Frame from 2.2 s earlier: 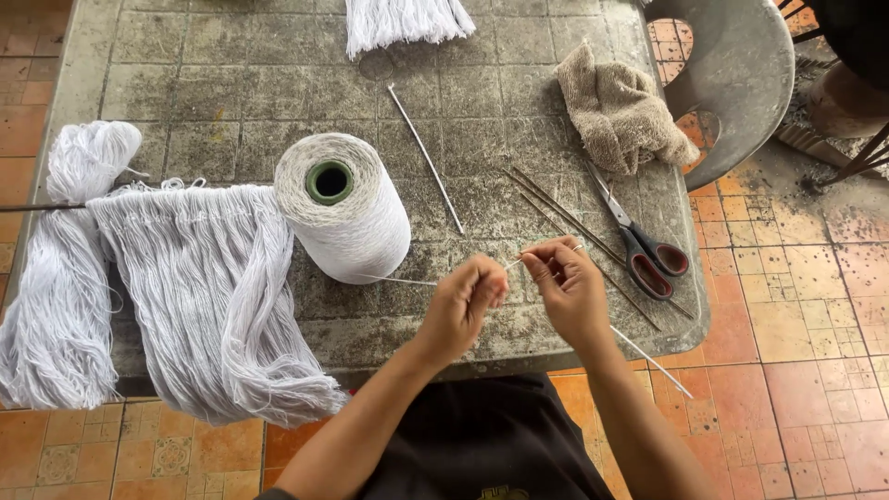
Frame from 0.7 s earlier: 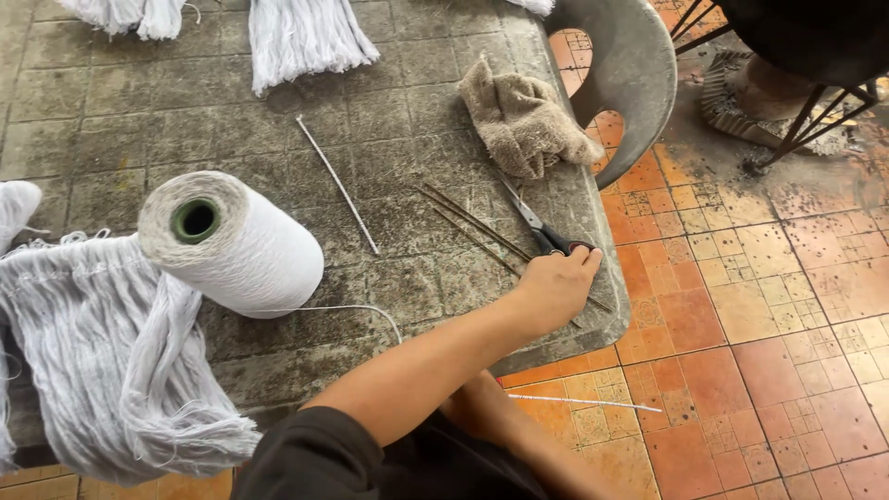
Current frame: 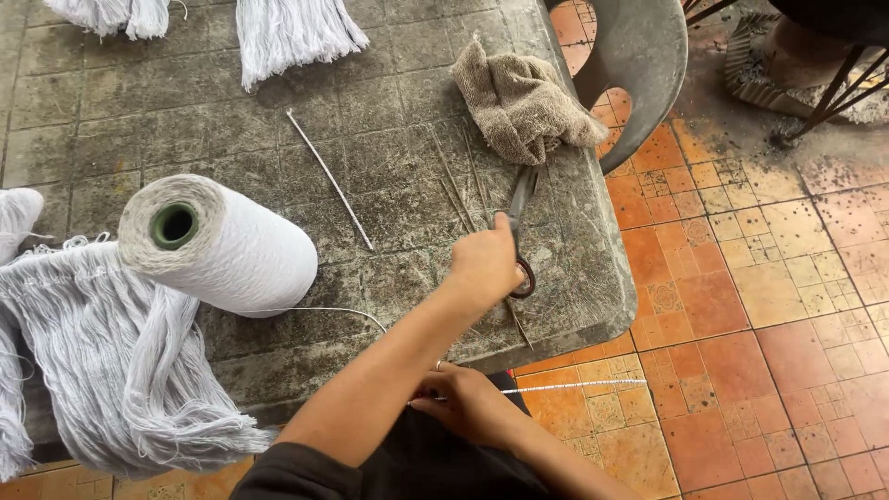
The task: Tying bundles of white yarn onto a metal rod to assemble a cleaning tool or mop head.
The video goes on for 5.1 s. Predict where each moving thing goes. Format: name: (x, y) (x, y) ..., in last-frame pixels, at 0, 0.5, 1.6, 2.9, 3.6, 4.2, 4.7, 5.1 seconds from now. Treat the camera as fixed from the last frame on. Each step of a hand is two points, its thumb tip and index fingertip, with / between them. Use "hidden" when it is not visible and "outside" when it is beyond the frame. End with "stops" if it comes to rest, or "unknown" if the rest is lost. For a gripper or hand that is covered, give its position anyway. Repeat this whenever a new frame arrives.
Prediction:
scissors with black and red handles: (513, 229) (358, 346) (414, 321) (406, 317) (399, 312) (384, 318) stops
thin stick wrapped in white yarn: (542, 387) (506, 293) (495, 292) (555, 315) (534, 248) (439, 242) (334, 197) (329, 157)
strand of white yarn: (354, 311) (316, 312) (328, 288) (322, 303) stops
left hand: (519, 274)/(497, 217) (395, 379)/(394, 364) (442, 348)/(440, 331) (390, 363)/(395, 318) (395, 351)/(389, 319) (395, 364)/(408, 360) (334, 251)/(339, 237) (354, 268)/(330, 237)
right hand: (413, 405)/(413, 402) (452, 284)/(449, 279) (443, 275)/(443, 277) (428, 289)/(424, 293) (489, 176)/(499, 154) (429, 147)/(431, 130) (401, 195)/(397, 184) (440, 210)/(439, 199)

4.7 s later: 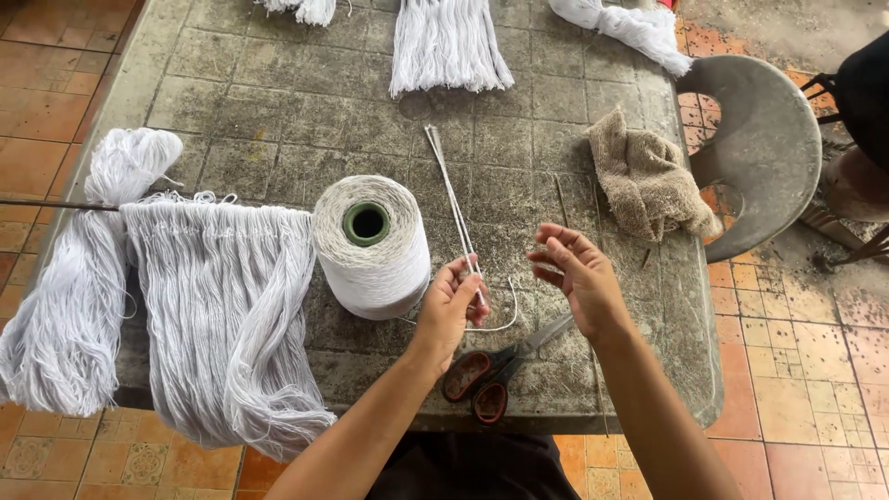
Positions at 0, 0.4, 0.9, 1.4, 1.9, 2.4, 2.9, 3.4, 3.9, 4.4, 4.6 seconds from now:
scissors with black and red handles: (508, 358) (508, 358) (528, 348) (625, 361) (699, 340) (682, 336) stops
thin stick wrapped in white yarn: (457, 219) (463, 180) stops
thin brown stick: (592, 340) (592, 340) (592, 340) (592, 340) (592, 340) (606, 337) (602, 318) (612, 311) (620, 312) (636, 314) (634, 317)
strand of white yarn: (479, 329) (479, 329) (479, 329) (479, 329) (497, 327) (466, 328) (454, 332) (462, 341) (445, 367) (473, 343) (472, 344)
left hand: (474, 277)/(474, 263) (490, 299)/(464, 261) (530, 365)/(515, 344) (590, 375)/(573, 357) (519, 325)/(520, 320) (517, 342)/(505, 336) (504, 334)/(499, 337) (485, 339)/(500, 325) (536, 353)/(541, 343) (481, 359)/(495, 358) (472, 351)/(478, 354)
right hand: (553, 242)/(545, 230) (582, 266)/(578, 253) (612, 341)/(606, 348) (583, 392)/(572, 363) (688, 374)/(721, 357) (589, 338)/(607, 336) (591, 326)/(601, 332) (588, 317)/(590, 319) (631, 303)/(640, 299) (637, 303)/(649, 294) (659, 302)/(669, 288)

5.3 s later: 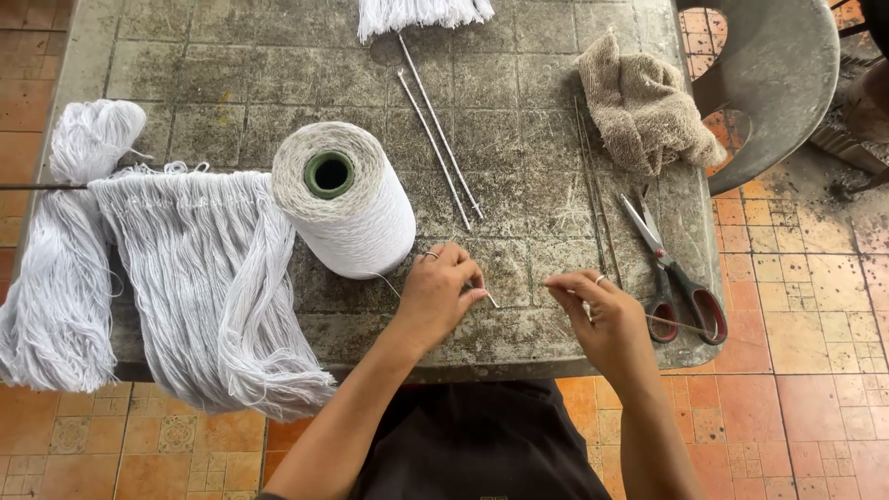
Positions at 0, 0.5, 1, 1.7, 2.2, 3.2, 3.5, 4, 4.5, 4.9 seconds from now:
thin brown stick: (628, 311) (619, 305) (625, 306) (609, 308) (601, 310) (597, 307) (610, 314) (586, 318) (596, 310) (592, 305)
strand of white yarn: (438, 292) (438, 276) (450, 295) (450, 302) (441, 306) (411, 312) (398, 307) (403, 321) (401, 313) (383, 295)
left hand: (486, 296)/(476, 288) (469, 281)/(470, 271) (504, 302)/(502, 303) (500, 308)/(497, 305) (500, 308)/(501, 305) (499, 326)/(492, 338) (483, 320)/(476, 333) (495, 332)/(497, 344) (487, 313)/(498, 325) (472, 274)/(482, 294)
right hand: (553, 289)/(543, 287) (524, 301)/(520, 299) (523, 309)/(513, 306) (520, 309)/(501, 308) (521, 310)/(504, 309) (521, 313)/(502, 306) (505, 322)/(492, 310) (510, 309)/(498, 313) (517, 315)/(499, 320) (506, 308)/(496, 314)

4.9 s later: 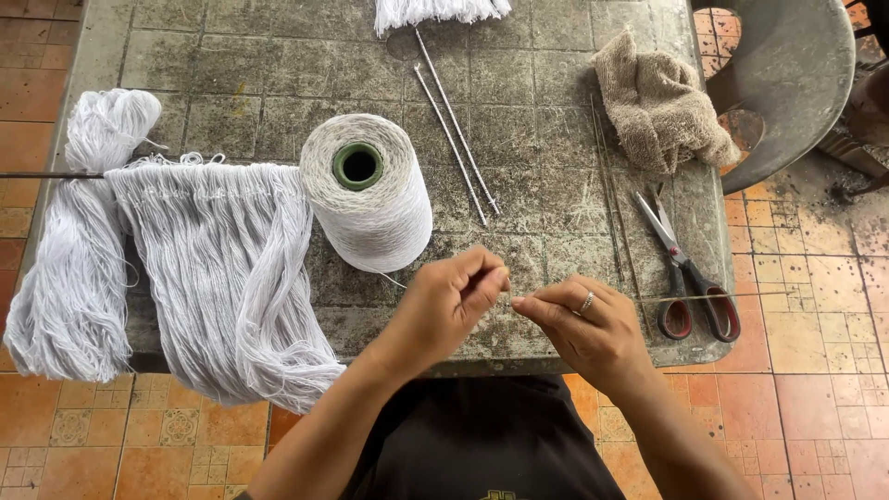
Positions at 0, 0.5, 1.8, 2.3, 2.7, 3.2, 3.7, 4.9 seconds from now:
thin brown stick: (645, 299) (654, 289) (661, 232) (697, 269) (730, 301) (775, 346) (761, 344) (682, 296)
strand of white yarn: (411, 289) (415, 302) (500, 278) (576, 194) (561, 245) (540, 399) (355, 351) (386, 335)
left hand: (499, 269)/(508, 289) (515, 309)/(510, 320) (456, 318)/(453, 322) (402, 163)/(410, 166) (252, 233)/(281, 224) (585, 415)/(666, 466) (532, 351)/(562, 260) (527, 305)/(534, 319)
right hand: (532, 304)/(521, 309) (524, 299)/(517, 304) (588, 238)/(590, 237) unknown

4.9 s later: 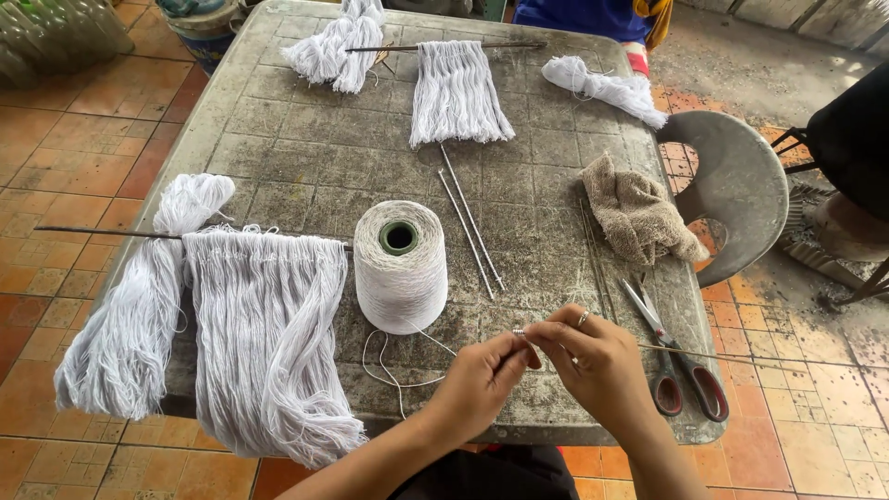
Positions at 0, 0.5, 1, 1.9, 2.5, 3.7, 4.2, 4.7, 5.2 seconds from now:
thin brown stick: (653, 347) (652, 350) (639, 329) (639, 330) (639, 336) (640, 336) (638, 340) stops
strand of white yarn: (410, 378) (407, 378) (419, 387) (390, 367) (392, 361) (425, 364) (428, 362) (441, 363) (444, 355)
left hand: (530, 356)/(536, 370) (529, 357)/(531, 374) (511, 315)/(505, 331) (503, 333)/(501, 359) (519, 319)/(515, 333) (533, 367)/(536, 383) (533, 370)/(533, 390) (531, 386)/(534, 400) (529, 379)/(535, 395)
right hand: (533, 337)/(530, 332) (542, 350)/(528, 334) (535, 346)/(523, 341) (530, 349)/(518, 344) (530, 345)/(526, 339) (548, 344)/(543, 335) (542, 346)/(536, 342) (544, 350)/(539, 344) (550, 345)/(535, 343)

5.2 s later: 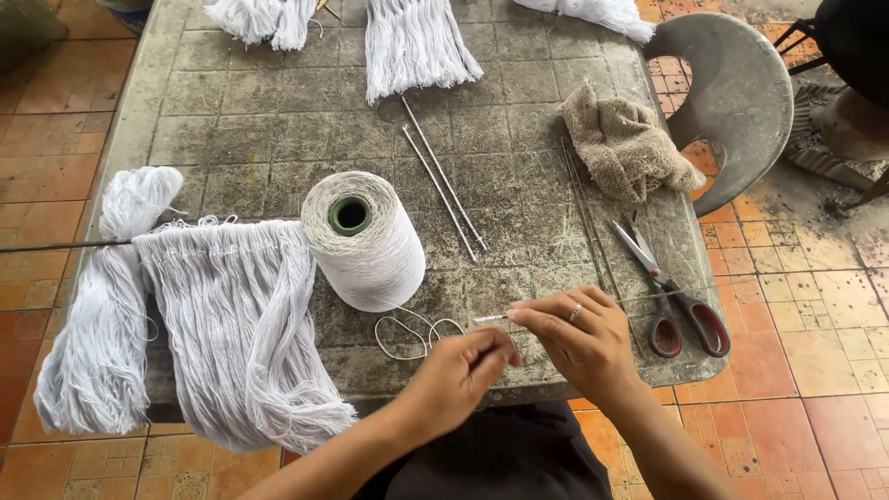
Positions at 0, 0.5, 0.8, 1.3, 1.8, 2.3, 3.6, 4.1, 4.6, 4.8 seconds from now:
strand of white yarn: (415, 337) (419, 335) (440, 348) (403, 330) (405, 332) (419, 337) (423, 332) (417, 320) (419, 325) (406, 316)
left hand: (508, 352)/(516, 368) (508, 349)/(515, 361) (479, 278)/(487, 299) (498, 308)/(506, 325) (504, 310)/(512, 321) (525, 326)/(528, 344) (519, 321)/(523, 337) (517, 323)/(518, 339) (511, 319)/(514, 343) (514, 308)/(512, 335)
right hand: (528, 313)/(511, 314) (524, 309)/(517, 314) (514, 318)/(511, 320) (524, 311)/(519, 312) (531, 311)/(521, 299) (535, 308)/(530, 301) (531, 308)/(523, 311) (530, 316)/(528, 310) (533, 313)/(529, 302) (531, 304)/(523, 310)

